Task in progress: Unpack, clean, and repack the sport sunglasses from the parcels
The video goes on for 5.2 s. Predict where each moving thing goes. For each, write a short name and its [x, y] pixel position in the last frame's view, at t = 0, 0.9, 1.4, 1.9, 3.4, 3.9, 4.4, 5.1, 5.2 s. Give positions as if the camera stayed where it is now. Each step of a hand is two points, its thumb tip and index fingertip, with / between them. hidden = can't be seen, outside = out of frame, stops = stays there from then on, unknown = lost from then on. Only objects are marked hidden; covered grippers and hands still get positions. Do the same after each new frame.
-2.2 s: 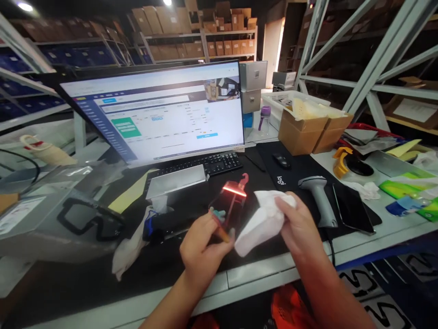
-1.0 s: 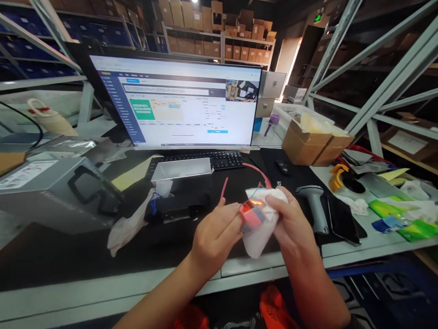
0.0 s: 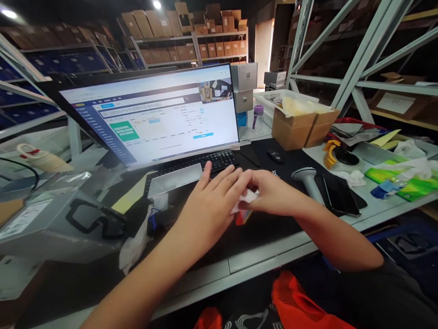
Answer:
red mirrored sport sunglasses: [242, 214] [229, 195] [232, 202] [231, 196] [233, 210] [241, 200] [260, 202] [230, 192] [229, 193]
white cleaning tissue: [246, 198] [244, 209] [245, 221] [240, 211] [252, 201] [261, 217] [275, 222] [361, 190] [395, 166]
left hand: [229, 204]/[249, 176] [218, 201]/[216, 195] [219, 209]/[220, 197] [217, 209]/[217, 199] [226, 210]/[229, 202] [230, 206]/[228, 199] [242, 209]/[242, 204] [221, 195]/[209, 186] [221, 196]/[209, 186]
right hand: [241, 203]/[245, 198] [260, 210]/[259, 209] [247, 200]/[262, 203] [235, 206]/[252, 209] [246, 228]/[230, 225] [273, 196]/[272, 191] [278, 201]/[268, 184] [382, 176]/[391, 172] [412, 157]/[433, 150]

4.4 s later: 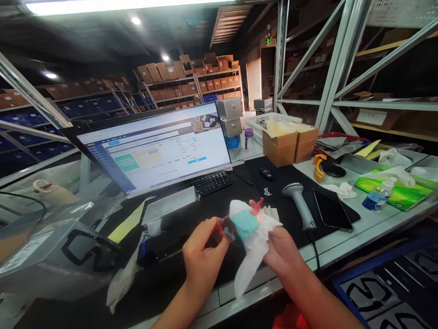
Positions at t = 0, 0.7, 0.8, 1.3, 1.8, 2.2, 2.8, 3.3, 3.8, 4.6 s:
red mirrored sport sunglasses: [241, 222] [218, 213] [218, 214] [216, 218] [222, 228] [224, 235] [219, 237] [216, 243] [214, 242] [231, 213]
white cleaning tissue: [252, 241] [335, 204] [363, 178] [348, 188] [348, 188] [348, 188] [348, 188] [348, 188] [348, 188] hidden
grey drawstring pouch: [125, 278] [125, 278] [125, 278] [125, 278] [125, 278] [125, 278] [125, 278] [125, 278] [125, 278] [148, 239]
left hand: [224, 230]/[224, 224] [208, 217]/[199, 209] [209, 218]/[198, 209] [202, 223]/[202, 217] [206, 231]/[207, 222] [209, 239]/[211, 220] [190, 238]/[199, 237] [191, 240]/[195, 242] [187, 243]/[190, 248] [137, 257]/[142, 250]
right hand: [255, 220]/[249, 203] [348, 189]/[359, 185] [374, 169]/[390, 162] [340, 191]/[335, 194] [279, 208]/[268, 191] [245, 221]/[237, 215] [244, 217]/[236, 216] [236, 224]/[231, 223] [227, 234]/[233, 230] [246, 219]/[249, 214]

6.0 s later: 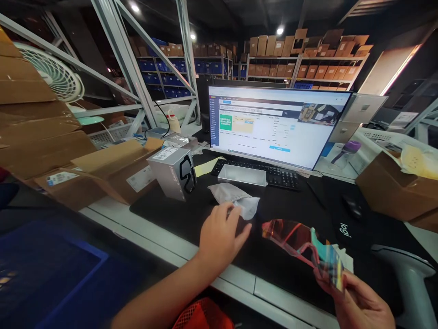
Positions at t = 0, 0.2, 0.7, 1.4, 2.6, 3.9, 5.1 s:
red mirrored sport sunglasses: [303, 247] [303, 241] [270, 234] [244, 246] [222, 230] [207, 202] hidden
grey drawstring pouch: [236, 198] [236, 198] [230, 204] [225, 203] [216, 203] [208, 200] [194, 204]
left hand: [244, 223]/[242, 212] [240, 215]/[241, 214] [233, 212]/[233, 221] [229, 226]/[222, 238] [204, 227]/[208, 242] [208, 220]/[204, 235] [196, 224]/[207, 217]
right hand: [331, 282]/[334, 273] [330, 275]/[331, 265] [294, 263]/[292, 257] [268, 259]/[259, 249] [244, 245]/[235, 238] [220, 212]/[217, 204] [212, 216]/[206, 216]

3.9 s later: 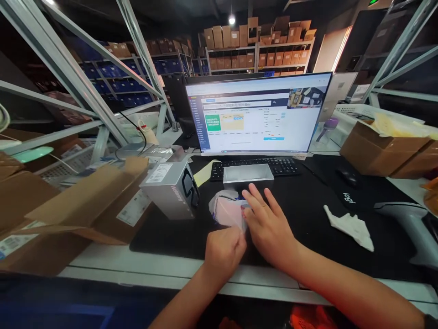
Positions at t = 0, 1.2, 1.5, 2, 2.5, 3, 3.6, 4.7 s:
grey drawstring pouch: [227, 209] [210, 217] [217, 223] [209, 228] [210, 230] [234, 215] [287, 172] [245, 230]
black glasses case: hidden [248, 207] [248, 207] [248, 207] [248, 207] [248, 207] [251, 219] [245, 238]
left hand: [239, 232]/[238, 249] [227, 240]/[236, 229] [226, 250]/[220, 241] unknown
right hand: [250, 219]/[242, 212] [240, 226]/[232, 228] [242, 232]/[235, 233] [231, 231]/[226, 233] [274, 199]/[275, 204] [301, 201]/[300, 178] [279, 182]/[285, 164] [258, 242]/[247, 228]

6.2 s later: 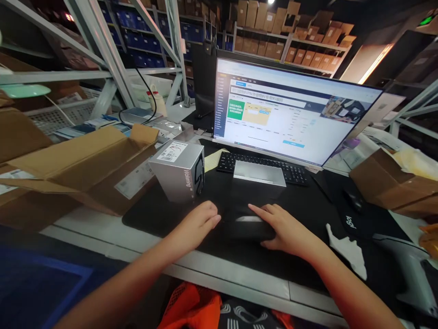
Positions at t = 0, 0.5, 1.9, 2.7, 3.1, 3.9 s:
black glasses case: [246, 228] [259, 234] [278, 243] [331, 230] [342, 227] [271, 212]
silver inner box tray: [259, 174] [259, 174] [259, 174] [260, 174] [263, 210] [266, 215]
left hand: [220, 216]/[215, 231] [239, 218]/[239, 229] [249, 262]/[262, 210] [247, 188]/[247, 184] [243, 226]/[251, 227] [247, 229]/[252, 217]
right hand: [265, 244]/[248, 206] [230, 238]/[230, 219] [313, 235]/[302, 226] [345, 223]/[347, 200] [375, 231]/[374, 207] [292, 210]/[295, 213]

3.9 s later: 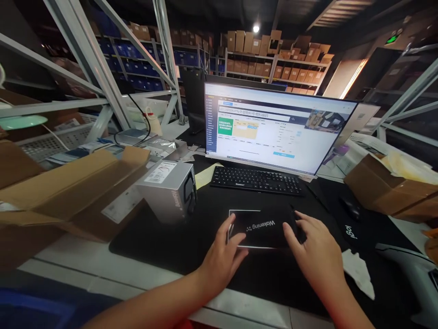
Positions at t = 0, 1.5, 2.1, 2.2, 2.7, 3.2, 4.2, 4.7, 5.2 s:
black glasses case: [264, 228] [257, 233] [280, 226] [277, 227] hidden hidden hidden hidden hidden
silver inner box tray: [260, 231] [256, 237] [278, 232] [276, 232] hidden hidden hidden hidden hidden
silver box sleeve with goggles print: [168, 190] [170, 194] [209, 197] [208, 202] [241, 229] [237, 230] stops
left hand: [240, 248]/[244, 235] [169, 181]/[153, 169] [179, 187]/[182, 188] [182, 191]/[181, 193] [209, 227]/[206, 220] [185, 190]/[185, 191] [232, 189]/[232, 179] stops
right hand: [285, 225]/[289, 227] [271, 257]/[284, 212] [295, 256]/[314, 218] [295, 257]/[309, 217] [255, 272]/[283, 219] [328, 204]/[337, 190] [339, 204]/[340, 199] unknown

